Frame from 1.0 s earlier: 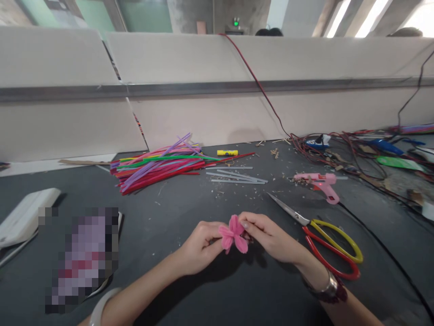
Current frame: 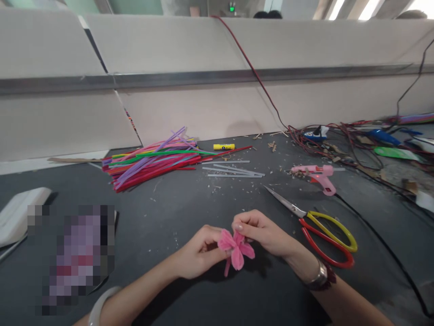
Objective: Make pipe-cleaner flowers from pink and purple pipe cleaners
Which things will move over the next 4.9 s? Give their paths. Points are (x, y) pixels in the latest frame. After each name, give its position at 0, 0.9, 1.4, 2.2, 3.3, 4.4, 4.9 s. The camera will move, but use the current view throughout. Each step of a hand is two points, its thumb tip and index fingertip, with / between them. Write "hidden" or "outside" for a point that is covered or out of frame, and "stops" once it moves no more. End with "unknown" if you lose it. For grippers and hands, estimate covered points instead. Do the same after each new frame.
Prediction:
pink pipe-cleaner flower: (236, 246) (234, 229) (233, 229) (230, 227) (235, 232) (228, 223) (225, 224)
left hand: (238, 252)/(241, 268) (231, 229)/(232, 230) (232, 230)/(233, 238) (231, 233)/(232, 236) (234, 237)/(233, 247) (226, 228)/(232, 232) (225, 230)/(231, 235)
right hand: (233, 226)/(241, 244) (236, 215)/(238, 220) (234, 219)/(239, 229) (233, 218)/(238, 229) (236, 223)/(236, 225) (234, 215)/(230, 216) (233, 225)/(227, 222)

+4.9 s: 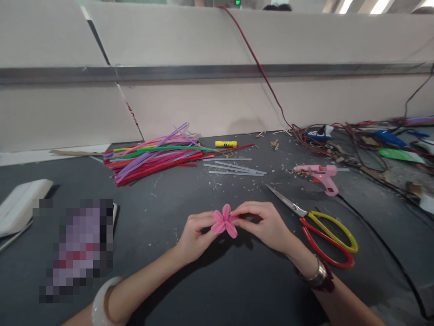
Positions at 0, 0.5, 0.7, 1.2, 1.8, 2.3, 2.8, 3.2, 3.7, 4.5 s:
left hand: (225, 227)/(231, 231) (224, 226)/(230, 229) (223, 224)/(229, 230) (225, 225)/(229, 232) (224, 230)/(231, 233) (219, 219)/(222, 226) (222, 218)/(220, 220) (225, 224)/(225, 224) (226, 228)/(223, 229) (223, 223)/(223, 224)
right hand: (233, 222)/(228, 219) (232, 222)/(230, 218) (231, 220)/(230, 218) (232, 219)/(229, 212) (232, 218)/(235, 230) (235, 207)/(230, 213) (226, 224)/(220, 219) (231, 233)/(225, 206) (235, 238)/(231, 214) (234, 232)/(226, 202)

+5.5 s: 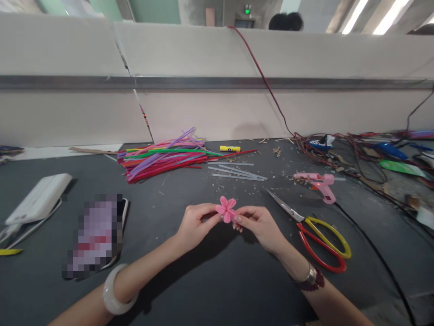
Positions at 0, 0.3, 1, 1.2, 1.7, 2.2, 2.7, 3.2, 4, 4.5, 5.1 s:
pink pipe-cleaner flower: (227, 209) (224, 209) (226, 213) (226, 211) (228, 217) (228, 219) (229, 219) (228, 223) (226, 209) (227, 212) (227, 215)
left hand: (223, 215)/(226, 216) (225, 217)/(224, 221) (226, 220)/(226, 226) (225, 219)/(225, 222) (225, 222)/(230, 227) (229, 226)/(230, 233) (228, 224)/(230, 233) (226, 226)/(228, 235) (220, 216)/(223, 211) (223, 216)/(228, 217) (224, 219)/(228, 222)
right hand: (235, 219)/(232, 222) (231, 219)/(232, 226) (231, 222)/(228, 224) (232, 221)/(231, 228) (239, 218)/(237, 230) (235, 228)/(232, 238) (239, 217)/(238, 226) (238, 224)/(238, 234) (233, 219)/(227, 228) (233, 223)/(228, 226) (232, 222)/(230, 230)

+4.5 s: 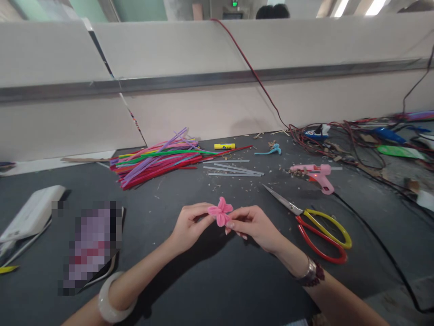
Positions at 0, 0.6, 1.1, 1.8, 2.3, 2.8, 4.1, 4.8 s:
left hand: (218, 216)/(223, 217) (219, 220)/(223, 223) (219, 217)/(220, 213) (220, 219)/(223, 218) (221, 221)/(222, 226) (220, 220)/(221, 222) (218, 215)/(219, 217) (219, 218)/(220, 211)
right hand: (228, 223)/(223, 226) (226, 222)/(226, 230) (230, 213)/(229, 222) (227, 220)/(232, 230) (224, 224)/(224, 227) (227, 222)/(227, 227) (226, 223)/(224, 218) (228, 218)/(223, 213)

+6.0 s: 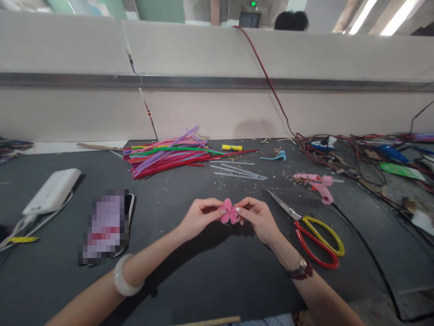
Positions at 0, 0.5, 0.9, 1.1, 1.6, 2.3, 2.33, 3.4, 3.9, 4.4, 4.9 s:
pink pipe-cleaner flower: (229, 212) (229, 210) (230, 213) (231, 216) (234, 216) (233, 201) (233, 201) (222, 196) (214, 186) (211, 187) (215, 204)
blue pipe-cleaner flower: (281, 156) (281, 156) (281, 156) (281, 156) (281, 156) (281, 156) (281, 156) (281, 156) (278, 153) (250, 157) (230, 199)
left hand: (227, 211)/(230, 211) (225, 209)/(228, 205) (230, 216)/(233, 211) (231, 218)/(234, 216) (232, 216)/(237, 213) (218, 199)/(225, 198) (218, 199)/(224, 198) (222, 204)/(225, 200) (212, 194)/(213, 190) (213, 196)/(214, 192) (222, 207)/(221, 204)
right hand: (237, 209)/(235, 210) (236, 211)/(231, 197) (236, 211)/(230, 201) (233, 211)/(232, 210) (233, 205)/(233, 206) (235, 208)/(230, 205) (235, 207)/(231, 205) (226, 198)/(225, 198) (263, 155)/(268, 153) (257, 162)/(257, 159) (229, 205)/(229, 206)

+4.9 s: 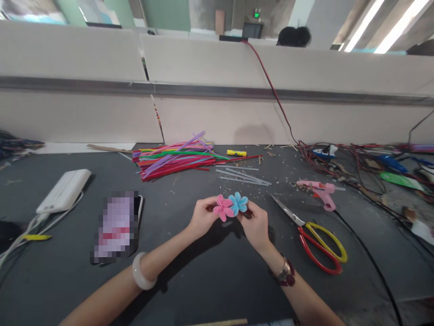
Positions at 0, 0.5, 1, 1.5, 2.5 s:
pink pipe-cleaner flower: (223, 207) (224, 210) (224, 202) (244, 163) (251, 170)
blue pipe-cleaner flower: (238, 203) (241, 208) (243, 207) (260, 163) (262, 170)
left hand: (230, 210)/(229, 207) (229, 210)/(231, 208) (224, 209)/(228, 203) (241, 163)/(246, 163) (182, 176)/(185, 173)
right hand: (236, 209)/(236, 210) (238, 212)/(235, 205) (238, 211)/(236, 209) (267, 162)/(260, 159) (306, 236)/(299, 228)

